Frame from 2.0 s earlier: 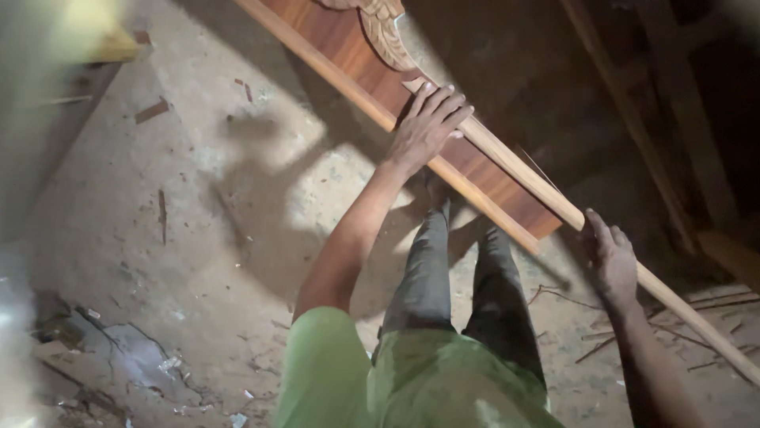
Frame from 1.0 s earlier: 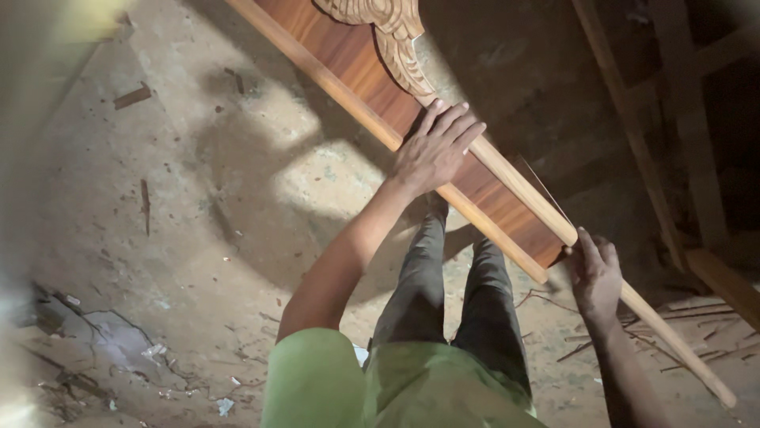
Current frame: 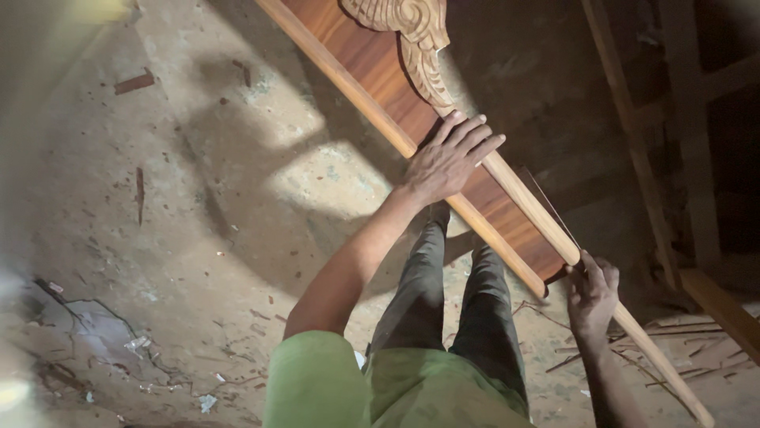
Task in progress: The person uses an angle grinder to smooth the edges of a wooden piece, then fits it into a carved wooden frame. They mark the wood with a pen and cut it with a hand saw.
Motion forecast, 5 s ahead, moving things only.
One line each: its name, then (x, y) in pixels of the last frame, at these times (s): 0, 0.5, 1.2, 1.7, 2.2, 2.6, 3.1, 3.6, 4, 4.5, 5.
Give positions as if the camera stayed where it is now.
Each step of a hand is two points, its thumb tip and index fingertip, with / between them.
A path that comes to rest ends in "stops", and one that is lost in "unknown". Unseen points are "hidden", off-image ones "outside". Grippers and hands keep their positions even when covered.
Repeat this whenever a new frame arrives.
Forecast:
long light wooden strip: (574, 258) (573, 255) (571, 252) (568, 249) (603, 271) outside outside outside outside outside outside
left hand: (473, 160)/(498, 131) (471, 161)/(495, 131) (473, 166)/(490, 141) (474, 163)/(493, 137) (485, 164)/(497, 129) (538, 255)/(536, 221) (707, 384)/(739, 354) outside outside outside outside
right hand: (572, 270)/(582, 252) (573, 270)/(584, 253) (570, 269)/(583, 254) (574, 268)/(583, 251) (581, 271)/(598, 250) (666, 346)/(702, 338) outside outside outside outside outside

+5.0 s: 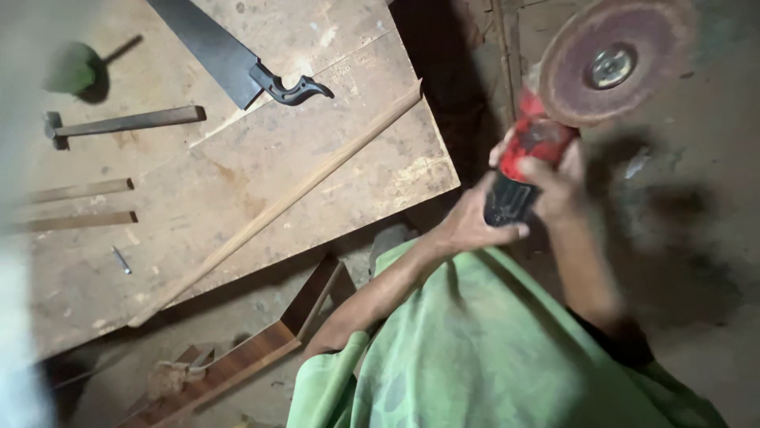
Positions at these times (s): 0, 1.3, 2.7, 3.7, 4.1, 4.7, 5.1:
long light wooden strip: (283, 206) (283, 197) (320, 170) stops
red angle grinder: (540, 140) (578, 110) (500, 158) (501, 158) (500, 156) (501, 152) (505, 148)
left hand: (524, 226)/(514, 178) (414, 133)/(402, 115) (427, 124)/(420, 103) stops
right hand: (515, 159)/(525, 120) (545, 120)/(558, 102) (489, 174)/(483, 154) (489, 172)/(485, 152) (489, 169)/(484, 151) (491, 166)/(486, 146) (494, 163)/(490, 143)

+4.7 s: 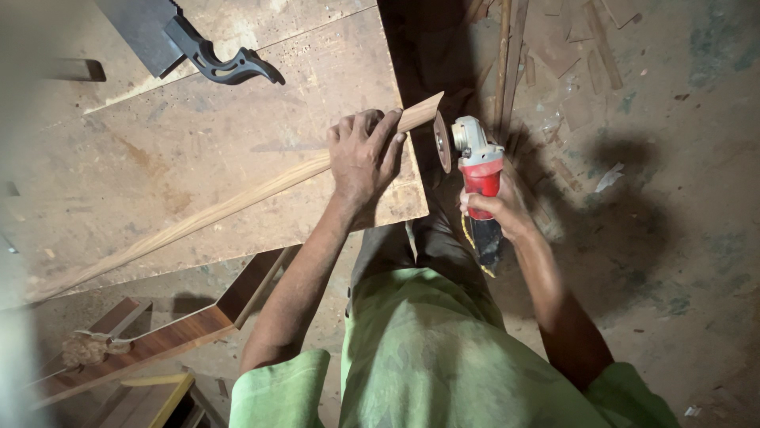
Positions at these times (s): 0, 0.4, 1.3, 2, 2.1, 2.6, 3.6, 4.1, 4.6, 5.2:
long light wooden strip: (245, 200) (244, 199) (245, 201) (244, 201) (244, 201) (244, 201) (242, 202) (236, 202) (121, 220) (121, 220)
red angle grinder: (481, 182) (486, 179) (488, 175) (491, 177) (491, 176) (493, 176) (491, 175) (506, 189) (520, 186) (420, 178)
left hand: (400, 137)/(395, 111) (400, 137)/(395, 110) (401, 137)/(396, 111) (401, 138)/(396, 111) (401, 137)/(396, 111) (401, 136)/(395, 111) (400, 137)/(395, 111) (393, 137)/(390, 112) (424, 249)/(431, 205) (416, 274)/(403, 217)
right hand: (467, 199)/(465, 170) (471, 197)/(470, 167) (475, 195)/(473, 165) (480, 198)/(473, 169) (480, 198)/(474, 171) (479, 197)/(476, 170) (479, 196)/(474, 169) (492, 205)/(490, 182) (502, 201)/(499, 168) (410, 191)/(400, 154)

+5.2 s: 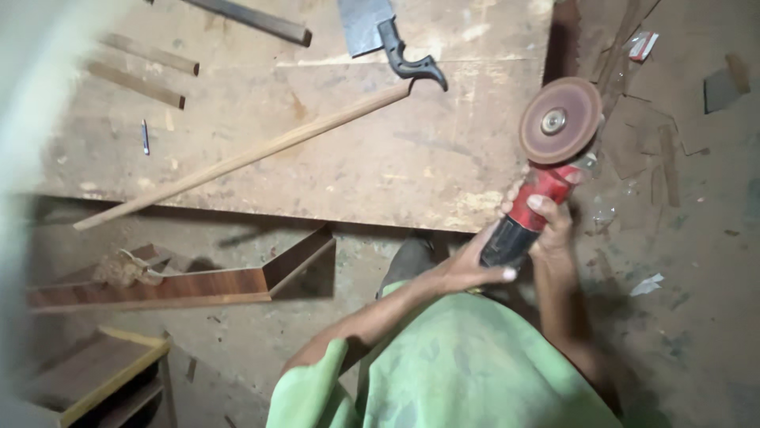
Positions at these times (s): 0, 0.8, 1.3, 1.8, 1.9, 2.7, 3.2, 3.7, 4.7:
long light wooden strip: (247, 157) (232, 160) (225, 179) (135, 316) (126, 319) (260, 276) (246, 267) (236, 269) (224, 270)
red angle grinder: (541, 193) (500, 98) (496, 97) hidden hidden hidden hidden hidden hidden
left hand: (508, 273)/(505, 224) (307, 153)/(303, 124) (250, 160)/(261, 144) (17, 335)/outside (26, 341)/(8, 333) (211, 278)/(192, 266) (202, 269)/(187, 260) (202, 268)/(189, 259) (197, 271)/(186, 261)
right hand: (534, 198)/(529, 169) (476, 118)/(511, 94) (476, 159)/(524, 127) (219, 328)/(207, 291) (177, 355)/(161, 321) (284, 275)/(282, 260) (267, 266)/(264, 253) (269, 265)/(265, 254) (277, 261)/(269, 252)

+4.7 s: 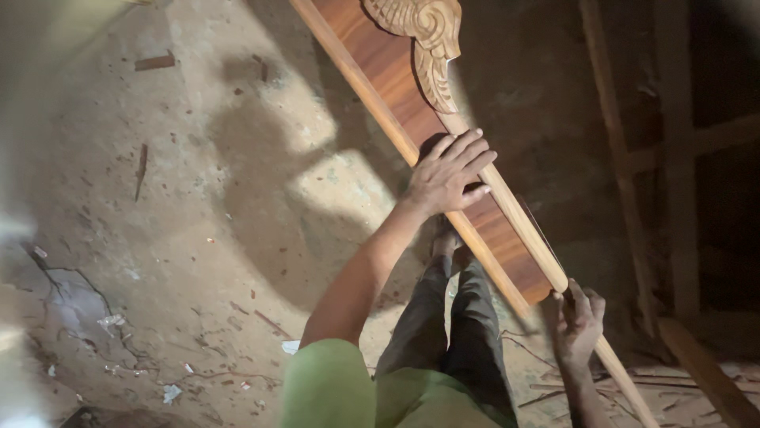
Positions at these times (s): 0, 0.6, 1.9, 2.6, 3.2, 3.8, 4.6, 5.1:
long light wooden strip: (556, 276) (556, 281) (552, 282) (550, 276) (549, 274) (550, 274) (725, 308) outside
left hand: (489, 188)/(491, 150) (488, 189)/(489, 152) (487, 196)/(491, 160) (490, 196)/(494, 157) (491, 197)/(498, 157) (490, 194)/(498, 154) outside outside
right hand: (561, 295)/(571, 280) (561, 299)/(572, 283) (555, 302)/(567, 285) (554, 302)/(567, 286) (557, 301)/(570, 287) (553, 303)/(570, 288) outside outside

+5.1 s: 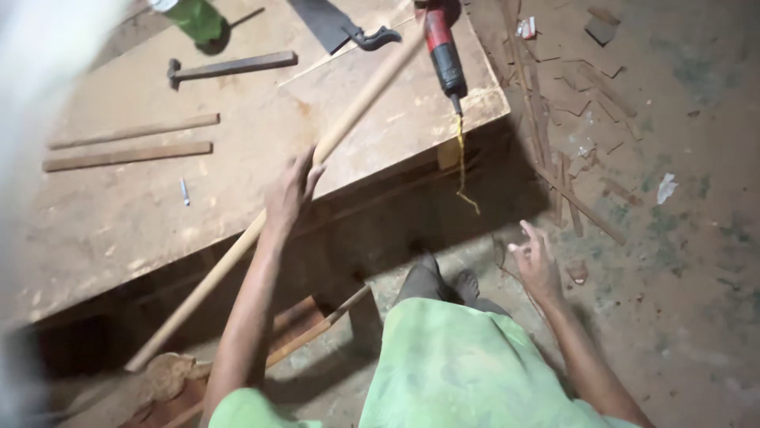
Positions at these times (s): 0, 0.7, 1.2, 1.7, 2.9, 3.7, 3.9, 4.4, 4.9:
long light wooden strip: (291, 190) (292, 208) (292, 208) (292, 208) (349, 192) (352, 197) stops
red angle grinder: (438, 33) (438, 33) (505, 40) (573, 34) (592, 82) (550, 96) stops
left hand: (322, 167)/(312, 143) (447, 78)/(414, 57) (503, 78)/(483, 46) (513, 115)/(496, 118) (487, 72)/(485, 55) stops
right hand: (511, 249)/(523, 224) (491, 130)/(499, 106) (510, 57)/(501, 59) (557, 47)/(556, 49) (574, 107)/(576, 98) (536, 119)/(533, 118) stops

